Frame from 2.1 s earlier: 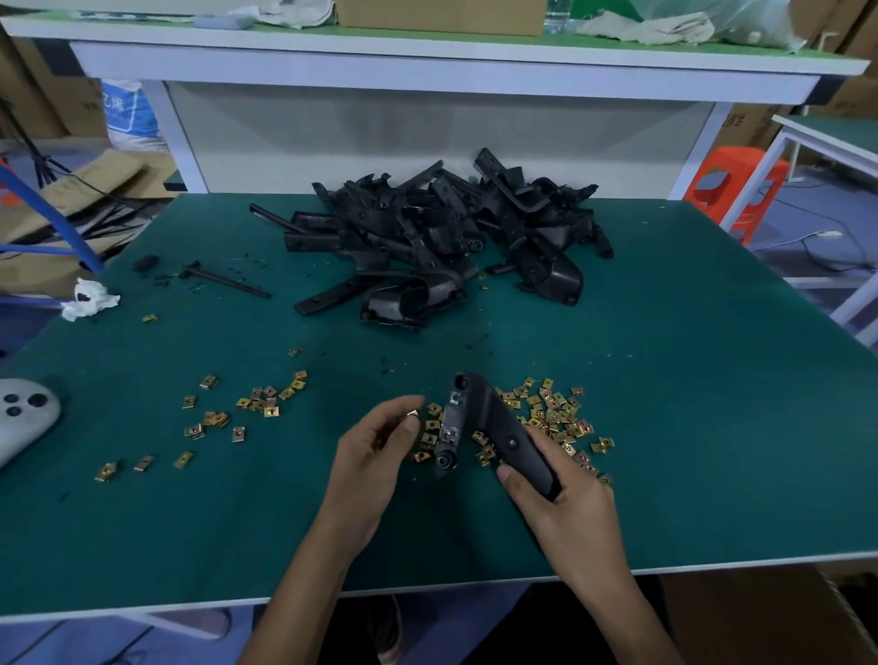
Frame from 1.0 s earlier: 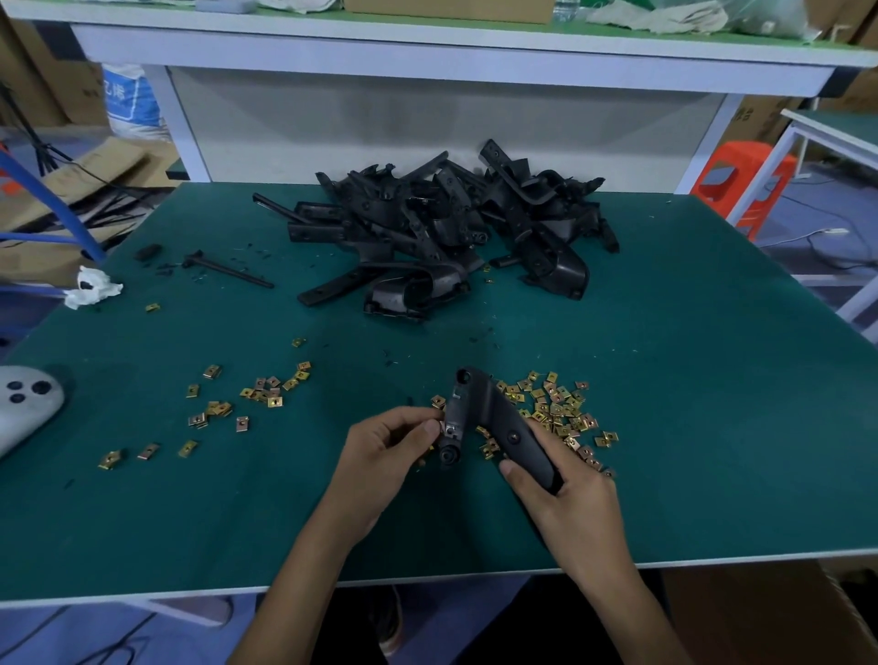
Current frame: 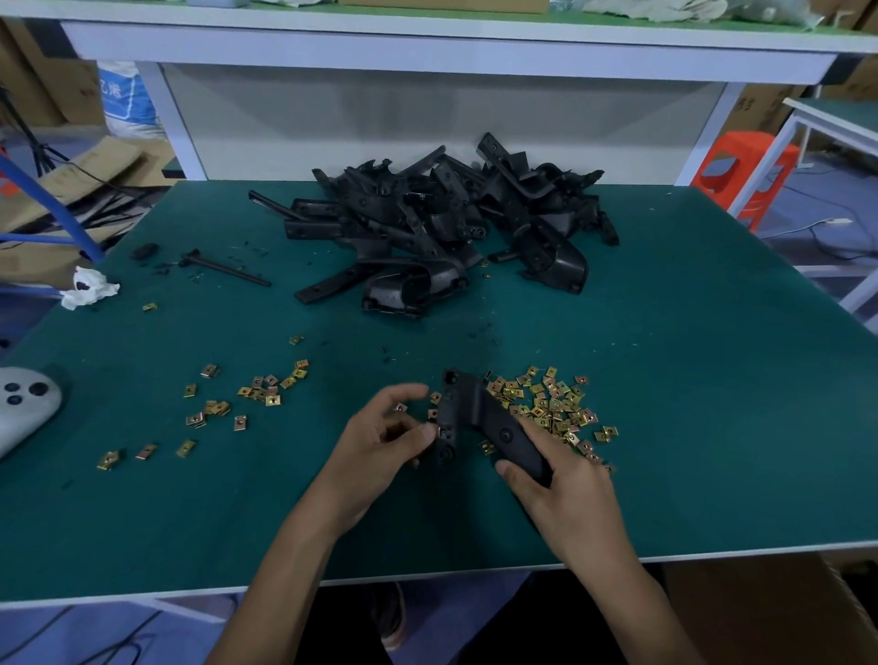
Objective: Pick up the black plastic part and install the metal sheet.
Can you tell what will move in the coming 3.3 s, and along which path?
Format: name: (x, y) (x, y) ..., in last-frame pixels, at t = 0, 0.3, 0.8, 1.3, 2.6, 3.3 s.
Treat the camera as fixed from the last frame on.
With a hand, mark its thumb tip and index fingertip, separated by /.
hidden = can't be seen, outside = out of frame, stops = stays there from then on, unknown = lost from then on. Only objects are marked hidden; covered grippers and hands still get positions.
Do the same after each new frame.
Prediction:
small brass metal clip: (442, 432) (443, 442) (452, 417) (449, 421) (430, 449) hidden
small brass metal clip: (399, 407) (399, 407) (399, 407) hidden (416, 403) (424, 402)
left hand: (433, 426)/(436, 396) (437, 437)/(435, 397) (386, 396)/(390, 380) (394, 398)/(400, 400) (420, 407)/(413, 402) (433, 425)/(427, 398)
right hand: (501, 461)/(509, 409) (496, 465)/(499, 414) (506, 454)/(518, 413) (506, 455)/(516, 412) (492, 467)/(496, 416) (484, 466)/(498, 419)

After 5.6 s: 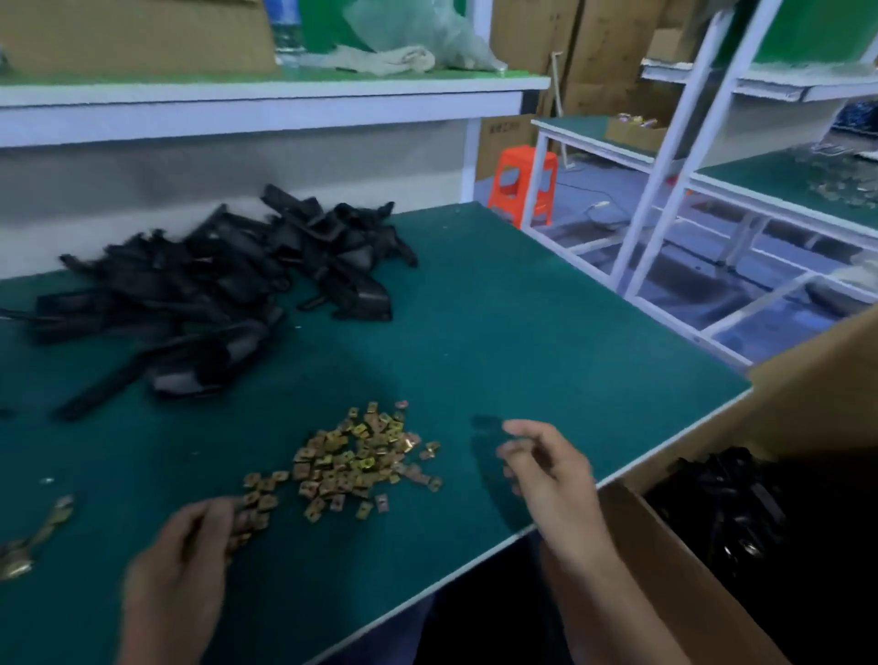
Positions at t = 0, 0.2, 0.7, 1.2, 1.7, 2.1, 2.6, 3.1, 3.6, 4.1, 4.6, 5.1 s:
black angled plastic part: (354, 292) (354, 292) (356, 309) (380, 354) (375, 401) (348, 449) (321, 457) (320, 458) (318, 456) (322, 456) (320, 458) (312, 470)

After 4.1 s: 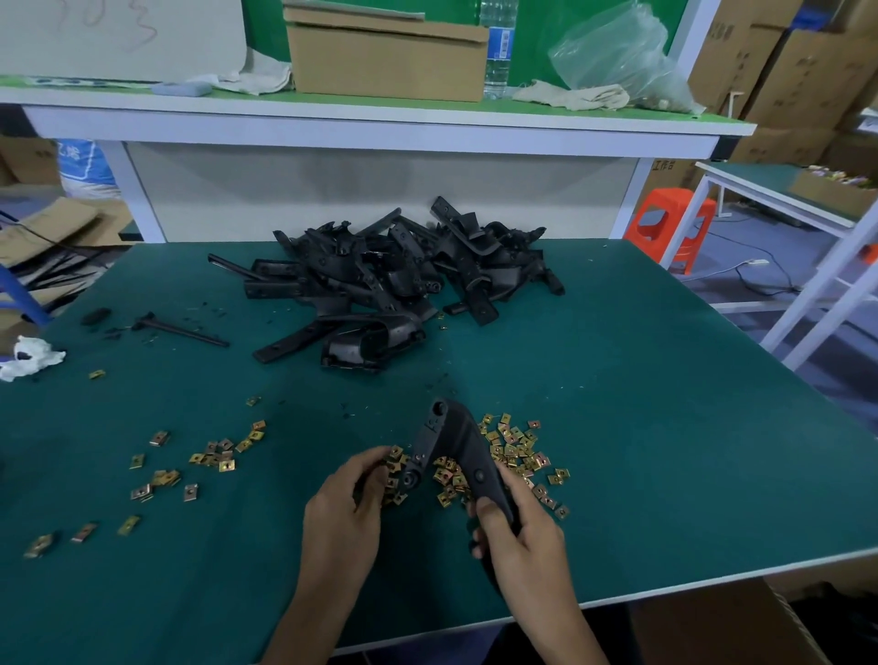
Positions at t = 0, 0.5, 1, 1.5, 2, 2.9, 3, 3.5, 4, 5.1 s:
black angled plastic part: (471, 450) (467, 452) (460, 461) (448, 467) (445, 473) (484, 439) (484, 440) (479, 445) (455, 459) (425, 486)
small brass metal clip: hidden hidden (393, 469) (393, 475) (393, 489) (438, 438) (437, 440) (430, 446) (403, 471) (377, 511)
left hand: (383, 469)/(394, 453) (393, 467)/(382, 452) (385, 465)/(394, 458) (391, 471)/(401, 492) (397, 488)/(394, 508) (406, 476)/(407, 459) (404, 481)/(402, 466) (396, 495)/(398, 484) (362, 460)/(372, 453) (364, 467)/(367, 461)
right hand: (479, 501)/(474, 462) (471, 502)/(465, 502) (468, 506)/(463, 473) (464, 510)/(459, 462) (459, 512)/(450, 464) (485, 487)/(485, 453) (485, 488)/(485, 452) (481, 492)/(478, 459) (467, 501)/(464, 460) (449, 509)/(433, 471)

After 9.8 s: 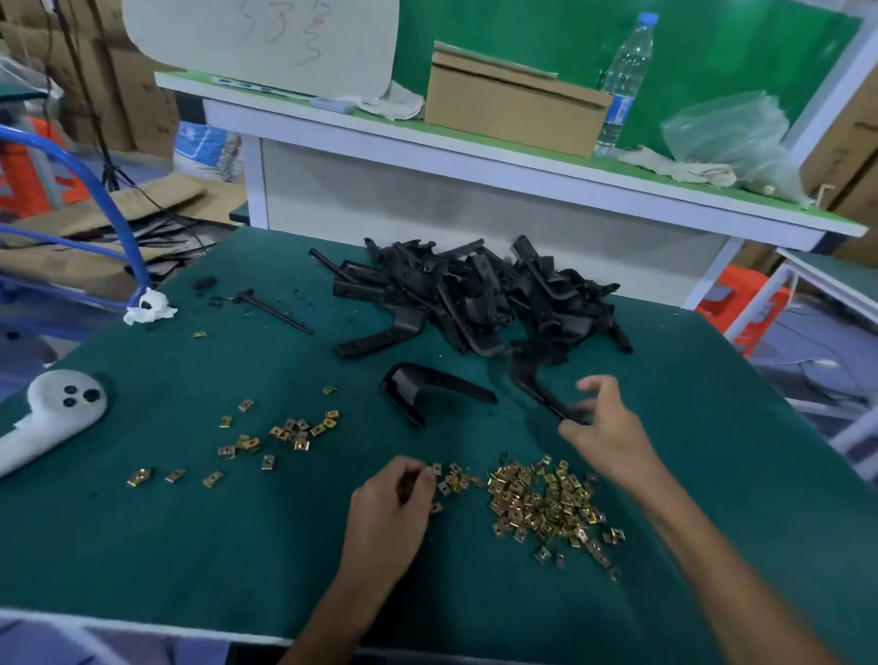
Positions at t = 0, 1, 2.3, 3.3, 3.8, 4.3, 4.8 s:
black angled plastic part: (535, 377) (517, 489) (502, 490) (510, 491) (533, 486) (520, 486) (497, 503)
small brass metal clip: hidden hidden (453, 475) (473, 476) (482, 476) (473, 483) (445, 512)
small brass metal clip: (436, 507) (436, 507) (436, 507) (436, 507) (436, 507) (436, 488) (435, 468)
left hand: (430, 468)/(436, 482) (418, 466)/(428, 459) (445, 480)/(453, 477) (477, 505)/(457, 497) (427, 474)/(434, 472) (430, 508)/(432, 504) (424, 469)/(440, 460)
right hand: (558, 423)/(572, 395) (507, 531)/(524, 515) (504, 536)/(514, 515) (506, 529)/(527, 518) (525, 527)/(538, 517) (525, 534)/(532, 519) (506, 547)/(514, 517)

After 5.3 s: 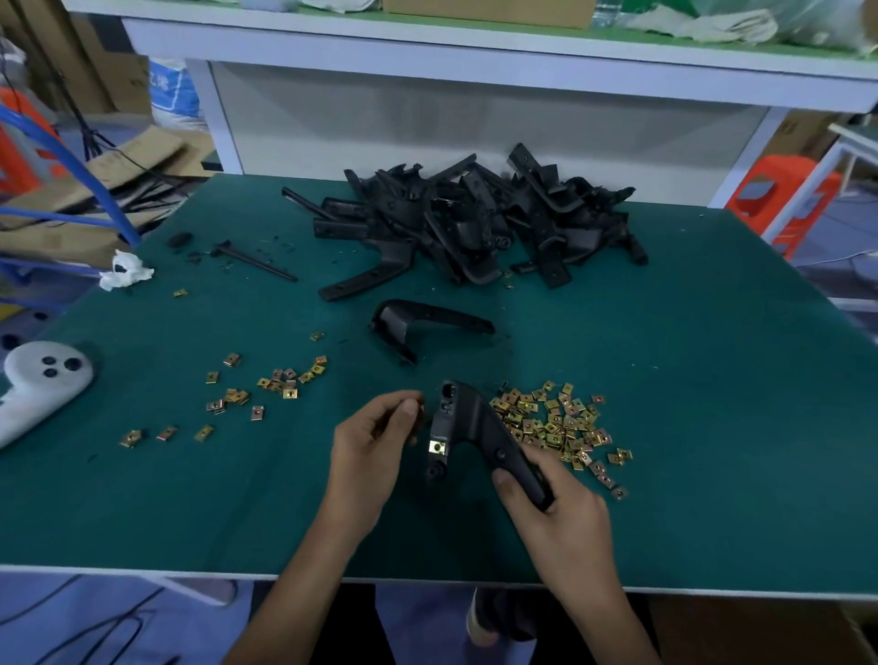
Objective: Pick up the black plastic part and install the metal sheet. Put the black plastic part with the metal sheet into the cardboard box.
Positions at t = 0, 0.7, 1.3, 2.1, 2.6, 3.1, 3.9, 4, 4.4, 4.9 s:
black angled plastic part: (487, 433) (482, 434) (480, 434) (530, 414) hidden hidden hidden hidden hidden hidden
black angled plastic part: (418, 315) (418, 315) (418, 315) (418, 315) (418, 315) (418, 315) (451, 288) (480, 279) (508, 428) (488, 456)
small brass metal clip: (438, 447) (434, 450) (451, 433) (474, 410) hidden hidden hidden hidden hidden hidden
small brass metal clip: (421, 404) (427, 407) (458, 393) (496, 375) hidden hidden hidden hidden hidden hidden
left hand: (408, 403)/(418, 391) (421, 410)/(429, 394) (443, 420)/(420, 389) (418, 410)/(420, 401) unknown
right hand: (499, 478)/(501, 463) (495, 472)/(499, 433) (492, 485)/(503, 442) (538, 473)/(535, 465) unknown

